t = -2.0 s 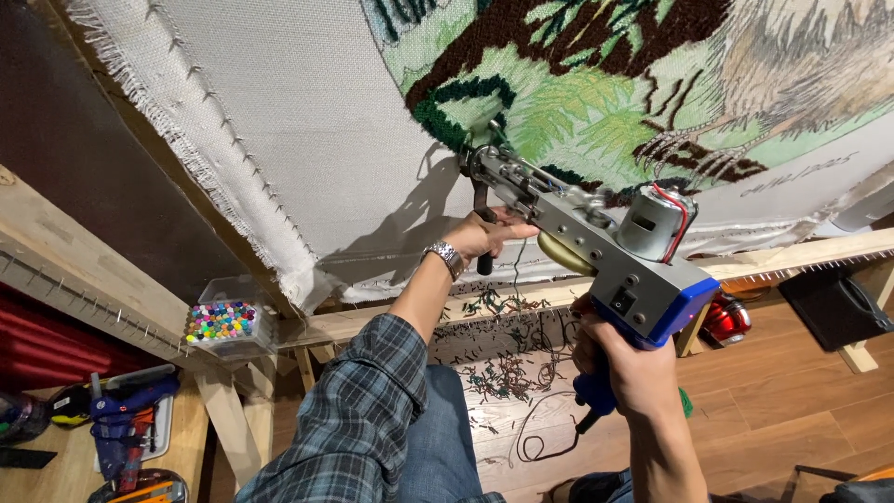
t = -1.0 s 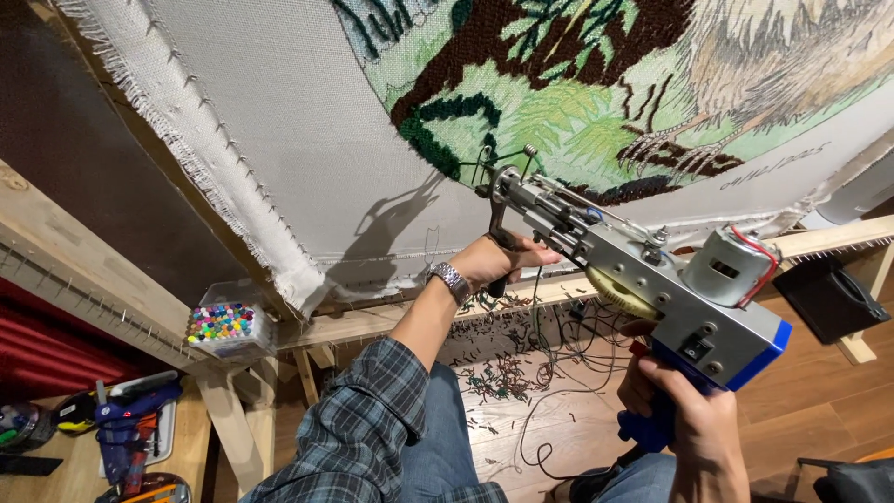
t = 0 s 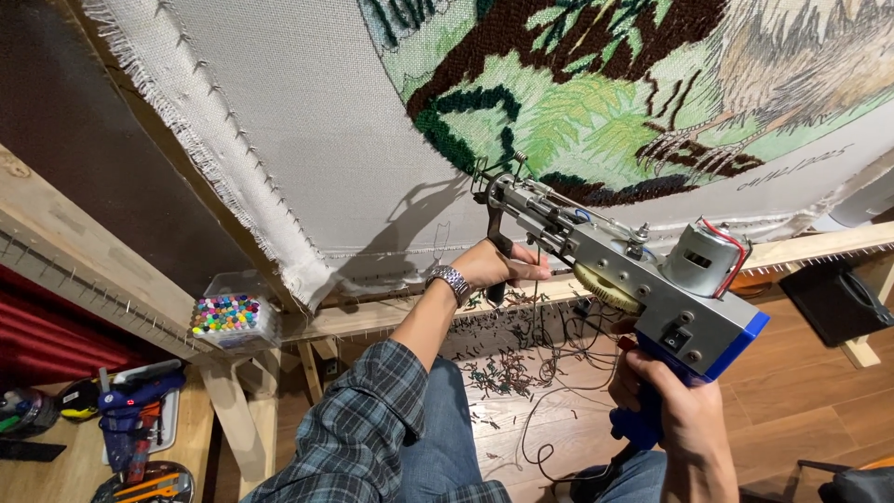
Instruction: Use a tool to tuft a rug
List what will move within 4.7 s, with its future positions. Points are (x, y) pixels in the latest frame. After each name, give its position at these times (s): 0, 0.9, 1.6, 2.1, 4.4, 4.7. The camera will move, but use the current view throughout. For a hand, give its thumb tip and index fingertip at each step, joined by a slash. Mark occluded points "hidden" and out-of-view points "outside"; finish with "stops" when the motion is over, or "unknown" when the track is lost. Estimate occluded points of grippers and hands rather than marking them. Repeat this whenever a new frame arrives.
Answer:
silver and blue tufting gun: (636, 282) (603, 251) (653, 305) (606, 362) hidden (350, 391)
left hand: (550, 276)/(547, 274) (542, 224)/(529, 227) (557, 258)/(544, 265) (522, 312)/(539, 294) unknown
right hand: (631, 355)/(617, 333) (591, 317)/(580, 311) (644, 383)/(639, 349) (637, 446)/(645, 393) (468, 244)/(471, 242) (495, 298)/(484, 296)

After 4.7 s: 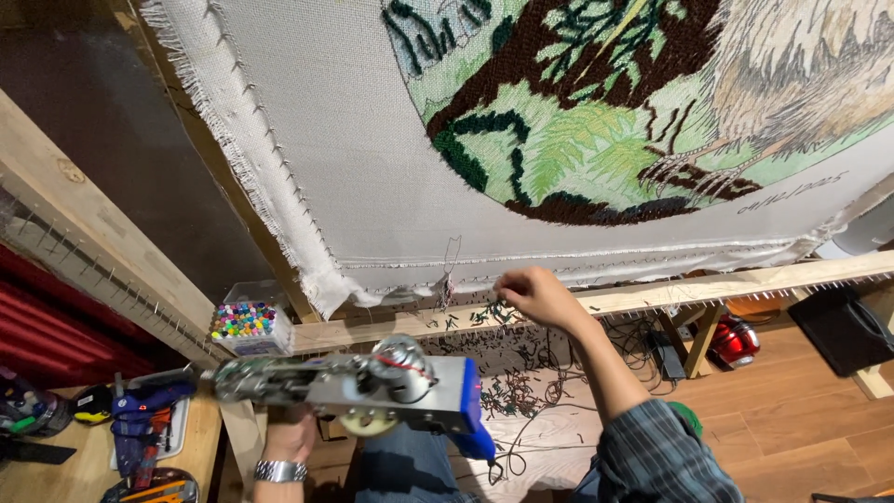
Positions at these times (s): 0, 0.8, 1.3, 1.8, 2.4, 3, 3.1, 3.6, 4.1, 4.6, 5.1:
silver and blue tufting gun: (360, 388) (603, 326) (660, 345) (669, 349) (645, 331) (637, 323) (636, 323) (626, 305) (601, 277) (600, 270) (606, 283)
left hand: (324, 481)/(329, 464) (481, 319)/(494, 297) (542, 309)/(547, 308) (569, 312)/(552, 298) (554, 290)/(545, 284) (547, 283)/(537, 282) (547, 283)/(535, 283) (543, 269)/(531, 273) (535, 248)/(526, 252) (535, 240)/(526, 247) (523, 256)/(514, 233)
right hand: (501, 297)/(491, 295) (618, 391)/(604, 370) (650, 408)/(647, 400) (660, 415)/(651, 403) (634, 390)/(631, 379) (625, 381)/(620, 375) (622, 376)/(620, 364) (613, 363)/(620, 363) (585, 332)/(586, 338) (589, 327)/(589, 340) (596, 345)/(601, 354)

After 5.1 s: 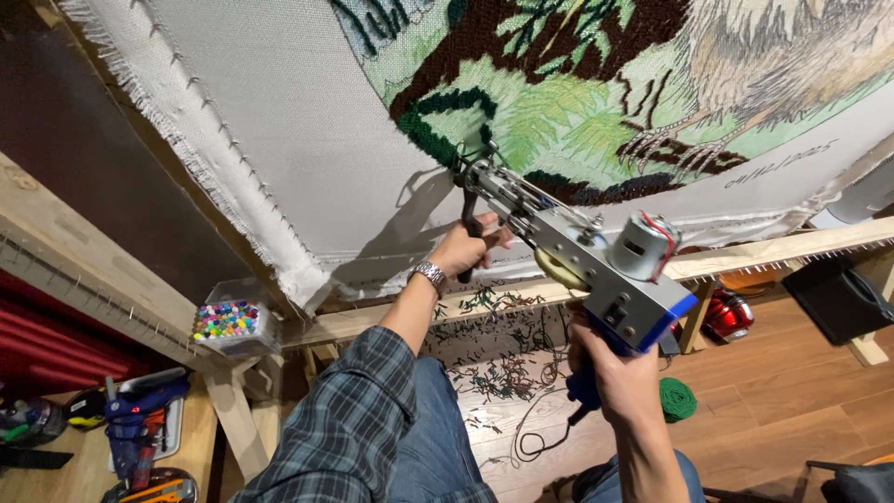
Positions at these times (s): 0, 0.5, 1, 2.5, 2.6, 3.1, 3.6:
silver and blue tufting gun: (587, 260) (642, 309) (611, 295) (585, 250) (583, 250) (599, 262) (667, 295)
left hand: (505, 237)/(496, 214) (556, 268)/(552, 272) (520, 279)/(511, 284) (522, 225)/(513, 219) (520, 224)/(514, 219) (518, 230)/(516, 235) (562, 258)/(556, 263)
right hand: (575, 322)/(580, 331) (627, 372)/(621, 353) (600, 357)/(603, 354) (573, 305)/(574, 313) (573, 304)/(572, 300) (588, 325)/(598, 329) (646, 365)/(635, 344)

